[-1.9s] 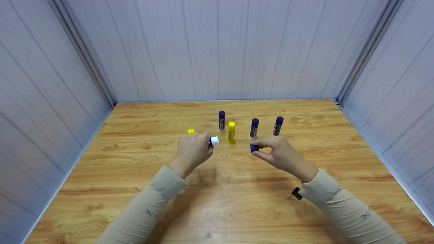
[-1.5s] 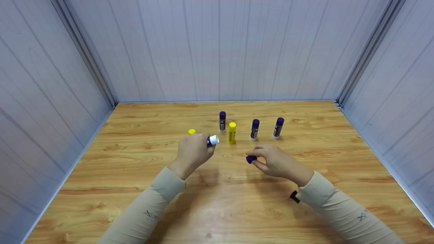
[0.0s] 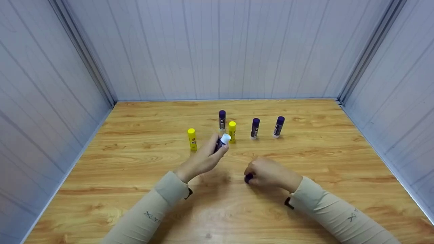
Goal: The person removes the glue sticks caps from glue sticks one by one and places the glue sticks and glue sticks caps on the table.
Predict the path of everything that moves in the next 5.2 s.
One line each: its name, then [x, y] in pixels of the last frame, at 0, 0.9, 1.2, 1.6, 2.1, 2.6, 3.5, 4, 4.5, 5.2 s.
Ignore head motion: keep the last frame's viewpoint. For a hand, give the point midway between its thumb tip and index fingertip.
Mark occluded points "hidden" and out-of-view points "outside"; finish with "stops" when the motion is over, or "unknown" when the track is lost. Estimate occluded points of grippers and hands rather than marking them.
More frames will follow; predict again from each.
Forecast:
purple glue stick: [222, 143] [225, 169] [226, 171] stops
left hand: [225, 144] [226, 169] [226, 171] [226, 172] [225, 173] [226, 171] [202, 127] [193, 127] [192, 136] [194, 140]

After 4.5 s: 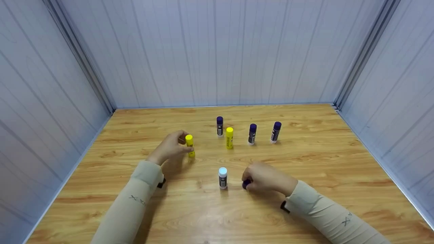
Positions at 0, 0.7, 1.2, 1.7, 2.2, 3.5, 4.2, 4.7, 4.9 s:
yellow glue stick: [191, 148] [191, 148] [191, 146] [196, 141] [210, 144] [229, 156] [231, 153] [229, 152] [222, 149]
yellow glue stick cap: [189, 138] [189, 138] [191, 137] [198, 135] [216, 137] [242, 155] [238, 154] [241, 152] [246, 150]
left hand: [190, 142] [191, 146] [192, 144] [199, 142] [214, 144] [234, 155] [228, 149] [223, 147] [217, 146]
right hand: [245, 186] [244, 185] [245, 185] [245, 184] [245, 185] [237, 155] [232, 154] [235, 152] [241, 151]

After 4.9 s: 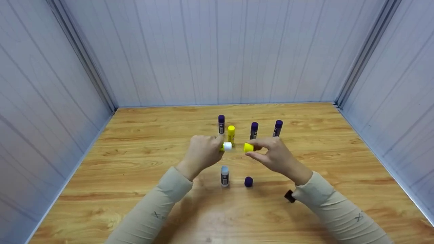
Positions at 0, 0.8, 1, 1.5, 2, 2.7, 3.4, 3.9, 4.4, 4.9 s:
yellow glue stick: [224, 146] [212, 142] [212, 142] [213, 142] [214, 140] [220, 142] [222, 156] [223, 159] stops
yellow glue stick cap: [248, 148] [246, 155] [245, 160] [247, 168] stops
left hand: [218, 144] [212, 146] [215, 146] [220, 145] [219, 141] [222, 143] [224, 154] [224, 160] stops
right hand: [243, 148] [243, 153] [244, 160] [243, 167] stops

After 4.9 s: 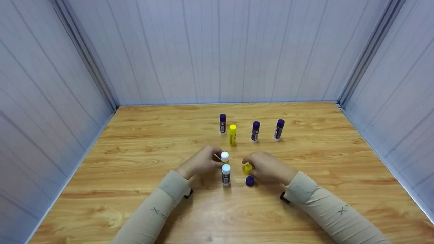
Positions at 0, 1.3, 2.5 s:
right hand: [243, 167] [272, 123] [276, 124]

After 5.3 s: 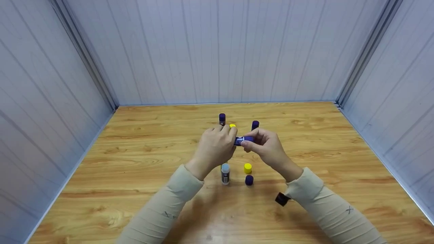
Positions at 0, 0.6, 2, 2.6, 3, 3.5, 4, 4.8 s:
purple glue stick: [239, 141] [237, 141] [230, 144] [230, 147] [230, 149] [208, 138] [212, 137] [210, 130]
purple glue stick cap: [249, 140] [246, 140] [240, 144] [240, 147] [240, 148] [252, 140] [249, 140] [246, 152]
left hand: [231, 135] [227, 137] [222, 144] [224, 146] [223, 150] [201, 143] [213, 144] [217, 131]
right hand: [240, 140] [237, 140] [236, 146] [236, 148] [237, 149] [250, 142] [246, 138] [243, 152]

